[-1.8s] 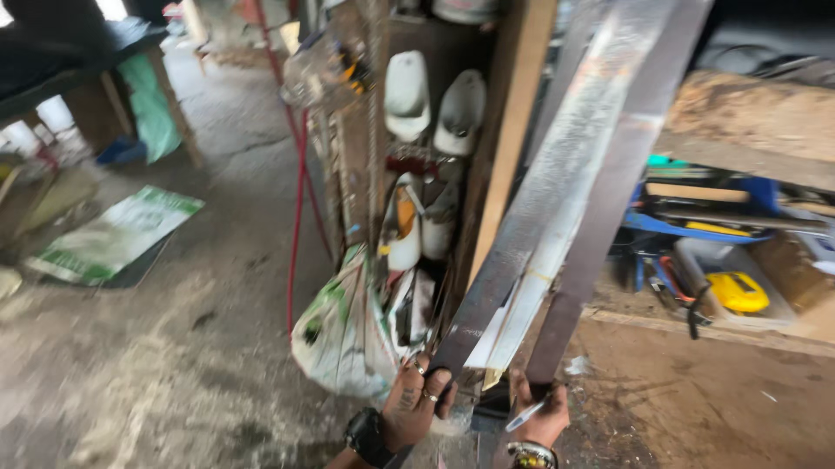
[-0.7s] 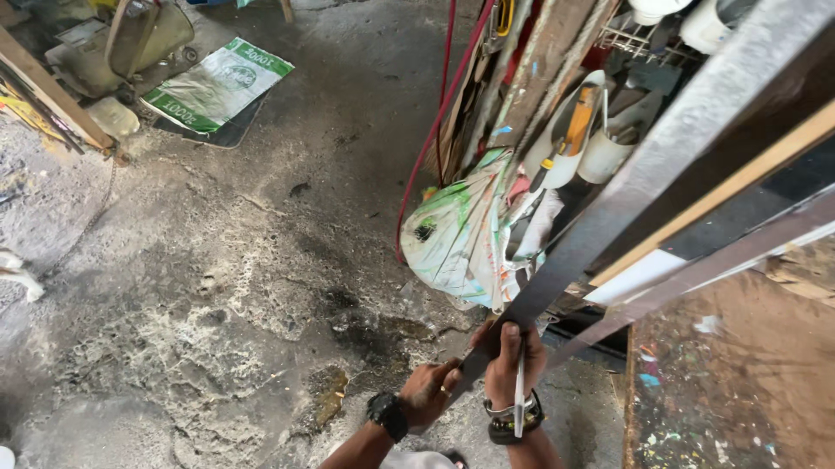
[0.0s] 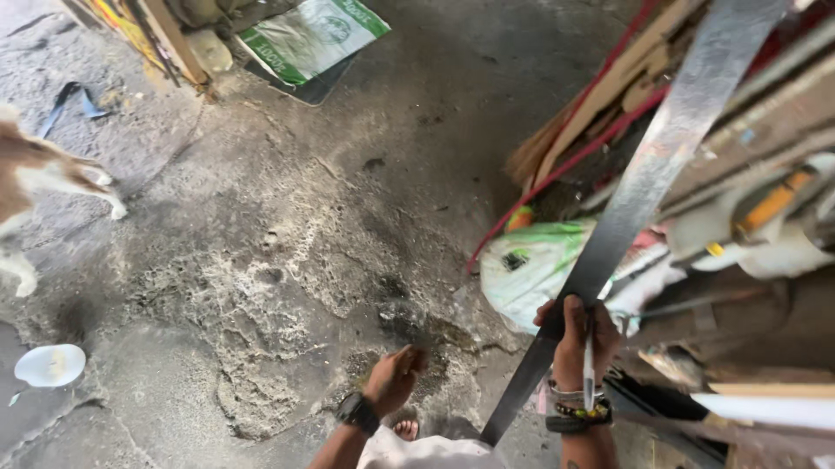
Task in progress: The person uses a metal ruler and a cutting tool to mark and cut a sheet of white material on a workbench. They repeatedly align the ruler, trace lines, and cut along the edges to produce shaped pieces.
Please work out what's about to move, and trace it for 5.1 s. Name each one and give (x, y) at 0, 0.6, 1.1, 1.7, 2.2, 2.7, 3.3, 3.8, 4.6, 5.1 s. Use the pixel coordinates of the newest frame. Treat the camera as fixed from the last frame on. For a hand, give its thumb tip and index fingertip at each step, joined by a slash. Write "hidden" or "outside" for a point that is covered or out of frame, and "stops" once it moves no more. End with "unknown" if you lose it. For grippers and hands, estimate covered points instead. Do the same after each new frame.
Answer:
long steel ruler: (626, 215) (504, 26) (481, 1) (511, 3) outside (716, 1) outside outside outside outside
silver pen: (588, 365) (520, 63) (492, 18) (515, 16) (547, 16) (657, 2) (778, 39) outside outside outside
left hand: (413, 363)/(422, 360) (356, 237)/(355, 235) (342, 120)/(336, 124) (507, 0)/(507, 15) outside outside (660, 1)/(656, 9) (786, 14)/(785, 19) outside outside
right hand: (572, 293)/(560, 303) (492, 33)/(497, 42) (476, 11)/(474, 12) (506, 11)/(502, 18) (547, 7)/(554, 23) (663, 1)/(676, 12) (781, 36)/(792, 47) outside outside outside

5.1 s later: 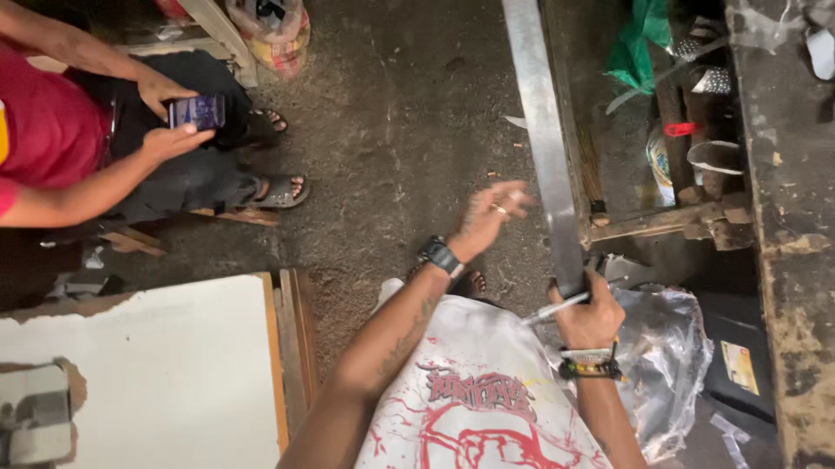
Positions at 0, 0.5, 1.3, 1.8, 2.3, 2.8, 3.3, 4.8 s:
long steel ruler: (548, 156) (529, 153) (562, 107) (727, 53) (803, 36) (776, 39) (741, 30) (699, 6)
silver pen: (558, 307) (549, 309) (563, 273) (661, 194) (725, 137) (727, 133) (728, 134) (700, 182)
left hand: (518, 201)/(524, 190) (528, 204)/(530, 197) (558, 140)/(558, 139) (643, 0)/outside outside outside outside outside
right hand: (555, 288)/(584, 273) (539, 287)/(567, 277) (558, 250)/(586, 249) (667, 173)/(694, 180) (727, 114)/(748, 131) (731, 114)/(753, 127) (717, 115)/(741, 126) (674, 179)/(714, 166)

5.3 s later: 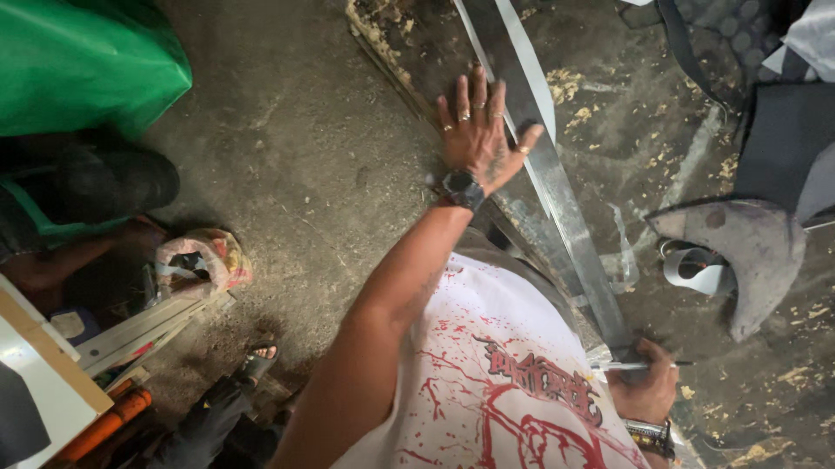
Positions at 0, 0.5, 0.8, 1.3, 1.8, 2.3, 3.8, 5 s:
long steel ruler: (544, 169) (545, 196) (543, 194) (543, 199) (543, 198) (548, 187) (519, 166) (512, 165)
silver pen: (637, 366) (649, 406) (651, 413) (653, 414) (656, 417) hidden (657, 324) hidden
narrow curved white strip: (528, 68) (525, 74) (524, 73) (529, 91) (526, 89) (526, 74) (510, 73) outside
left hand: (537, 127)/(499, 74) (538, 130)/(498, 69) (533, 130)/(494, 71) (515, 126)/(495, 75) (509, 133)/(491, 81) (523, 149)/(496, 83) (522, 137)/(495, 75) outside
right hand: (614, 365)/(642, 340) (621, 385)/(653, 377) (627, 391)/(654, 388) (618, 390)/(651, 382) (623, 388)/(659, 401) (661, 175)/(664, 179) (651, 317)/(652, 302) unknown

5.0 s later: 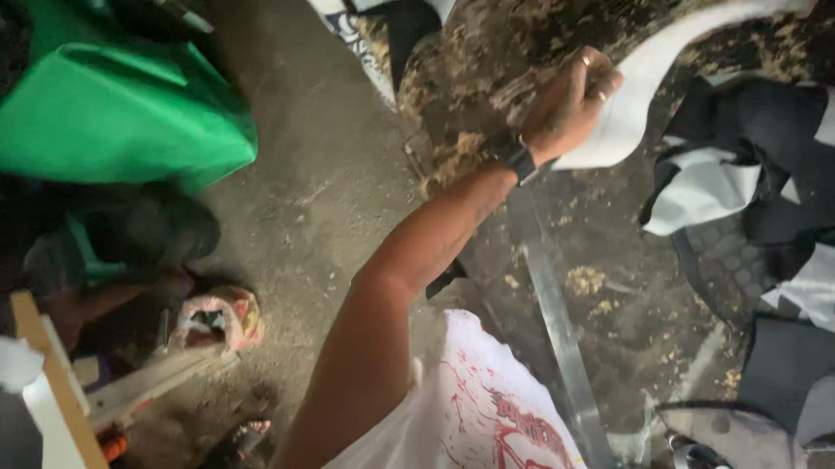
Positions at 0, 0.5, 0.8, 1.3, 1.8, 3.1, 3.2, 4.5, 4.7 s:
long steel ruler: (555, 319) (555, 319) (555, 319) (554, 327) (566, 334) outside outside (572, 290) (567, 280)
silver pen: hidden hidden (639, 453) outside outside outside outside outside outside
narrow curved white strip: (642, 81) (552, 9) (552, 9) hidden hidden hidden hidden hidden hidden
large white sheet with curved cutout: hidden outside outside (531, 160) (530, 188) outside (618, 429) (538, 284) (547, 285)
left hand: (617, 76)/(609, 71) (481, 7)/outside (502, 9)/outside (544, 241)/(540, 213) (524, 259)/(521, 230) (602, 449)/(618, 453) (563, 338)/(590, 324) (499, 233)/(500, 216) (508, 238)/(511, 221)

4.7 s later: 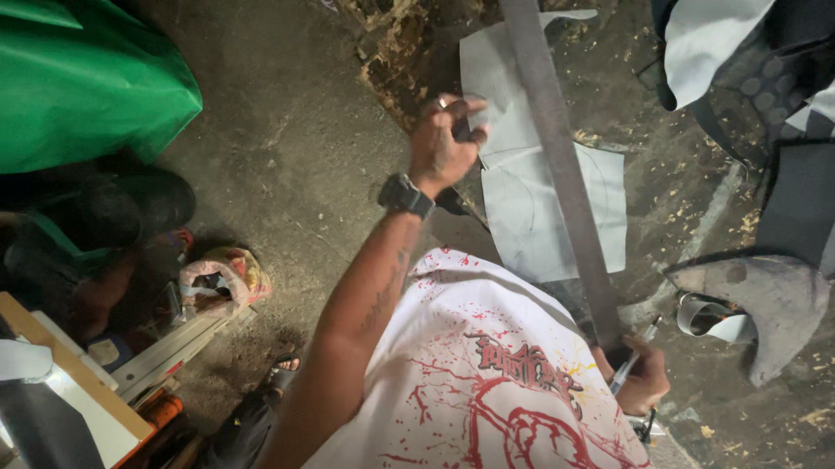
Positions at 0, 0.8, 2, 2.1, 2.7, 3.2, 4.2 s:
long steel ruler: (561, 156) (569, 138) (495, 139) (495, 148) (483, 141) (495, 159) (502, 146)
silver pen: (634, 357) (625, 333) (522, 304) (523, 308) (505, 306) (526, 320) outside
large white sheet with curved cutout: (535, 159) (520, 118) (531, 127) stops
left hand: (484, 115)/(484, 93) (496, 72)/(498, 23) (465, 75)/(475, 33) (451, 52)/(454, 4) (468, 52)/(470, 8) (454, 44)/(475, 27) (483, 117)/(482, 32)
right hand: (597, 343)/(631, 338) (588, 318)/(621, 316) (491, 297)/(520, 287) (494, 297)/(522, 289) (480, 300)/(500, 288) (514, 318)/(524, 303) (502, 5)/outside

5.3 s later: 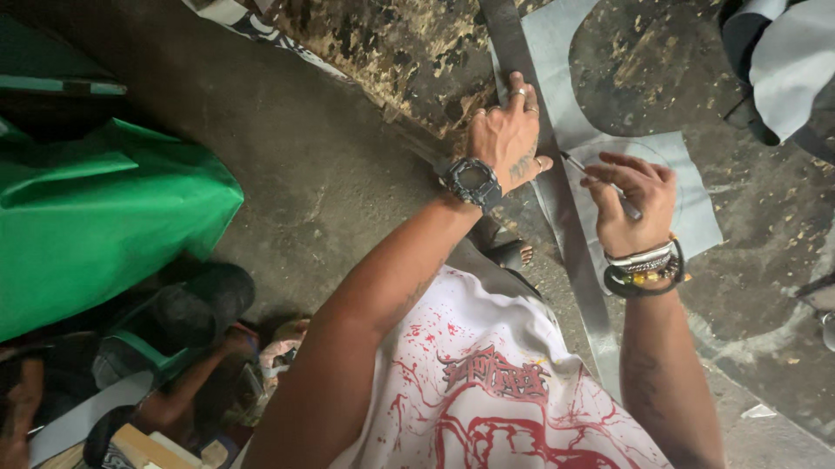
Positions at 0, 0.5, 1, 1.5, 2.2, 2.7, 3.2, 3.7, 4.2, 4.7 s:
long steel ruler: (553, 189) (558, 188) (555, 187) (556, 190) (555, 189) (551, 184) (550, 174) (718, 176) (740, 184) (770, 192)
silver pen: (598, 182) (522, 253) (495, 75) (495, 81) hidden hidden (646, 319) (689, 363) (690, 377) (700, 378)
large white sheet with curved cutout: (600, 159) (600, 159) (600, 159) (600, 159) (600, 159) (600, 159) (600, 159) (600, 159) (583, 163) (585, 155)
left hand: (546, 163)/(525, 82) (554, 91)/(554, 59) (576, 101)/(570, 83) (576, 107)/(579, 62) (570, 95)/(574, 60) (549, 129)/(551, 78) (495, 162)/(482, 121) (516, 161)/(510, 121) (539, 179)/(493, 108) (531, 123)/(526, 123)
right hand: (597, 188)/(590, 177) (515, 250)/(514, 228) (476, 125)/(479, 78) (480, 117)/(492, 67) (528, 220)/(531, 189) (586, 281)/(588, 261) (588, 332)/(613, 328) (628, 355)/(651, 358) (629, 364)/(652, 366) (633, 362)/(655, 372)

